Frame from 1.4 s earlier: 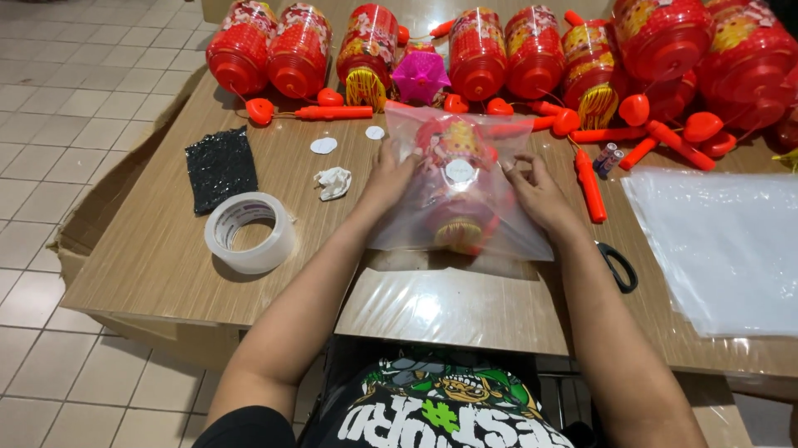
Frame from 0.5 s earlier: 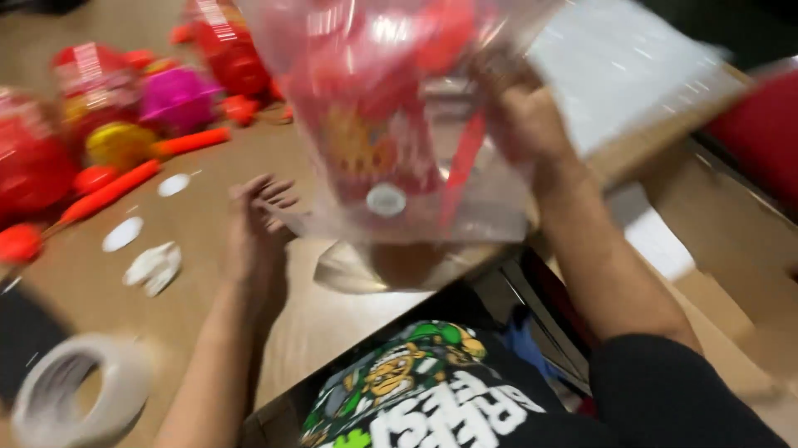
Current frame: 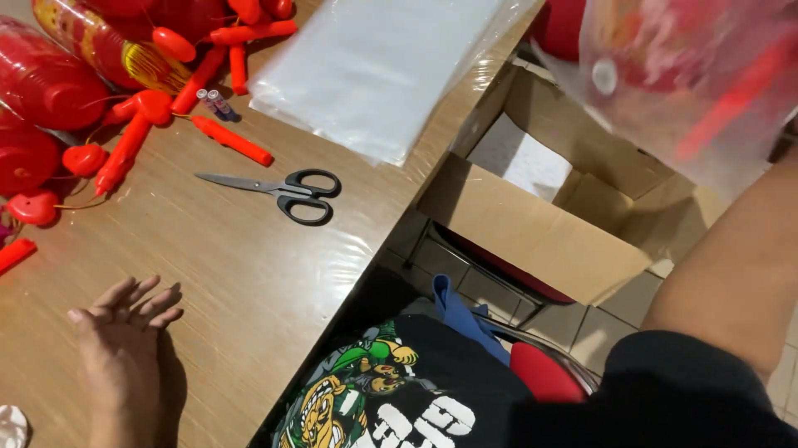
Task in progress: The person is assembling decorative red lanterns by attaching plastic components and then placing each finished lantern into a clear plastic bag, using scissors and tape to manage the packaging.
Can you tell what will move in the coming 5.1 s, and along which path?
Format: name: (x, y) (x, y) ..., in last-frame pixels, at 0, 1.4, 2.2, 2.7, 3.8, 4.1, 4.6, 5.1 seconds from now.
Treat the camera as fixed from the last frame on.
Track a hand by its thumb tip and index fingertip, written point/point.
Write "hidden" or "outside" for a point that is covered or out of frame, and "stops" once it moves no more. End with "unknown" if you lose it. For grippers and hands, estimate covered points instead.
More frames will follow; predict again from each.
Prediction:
empty clear plastic bag: hidden (618, 132) (611, 128) (307, 289) (319, 260) (315, 275) (322, 260) (337, 252)
left hand: (70, 315)/(134, 284) (292, 213)/(327, 212) (291, 199)/(328, 199) (209, 182)/(268, 199) (303, 319)/(309, 257) (262, 259)/(240, 206) (264, 238)/(237, 202) (324, 249)/(306, 212)

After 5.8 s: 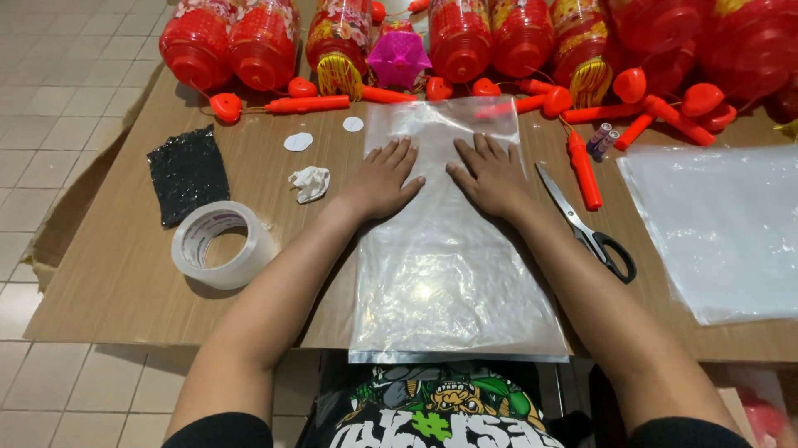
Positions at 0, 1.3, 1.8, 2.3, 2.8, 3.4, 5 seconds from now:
left hand: (423, 180)/(414, 151) (422, 180)/(411, 149) (424, 179)/(411, 148) (424, 179)/(413, 148) (358, 111)/(353, 97) (211, 114)/(214, 109) unknown
right hand: (450, 167)/(459, 144) (443, 206)/(447, 174) (465, 288)/(469, 240) (443, 263)/(445, 217) (440, 205)/(439, 182) (440, 198)/(439, 188) (585, 139)/(520, 132)

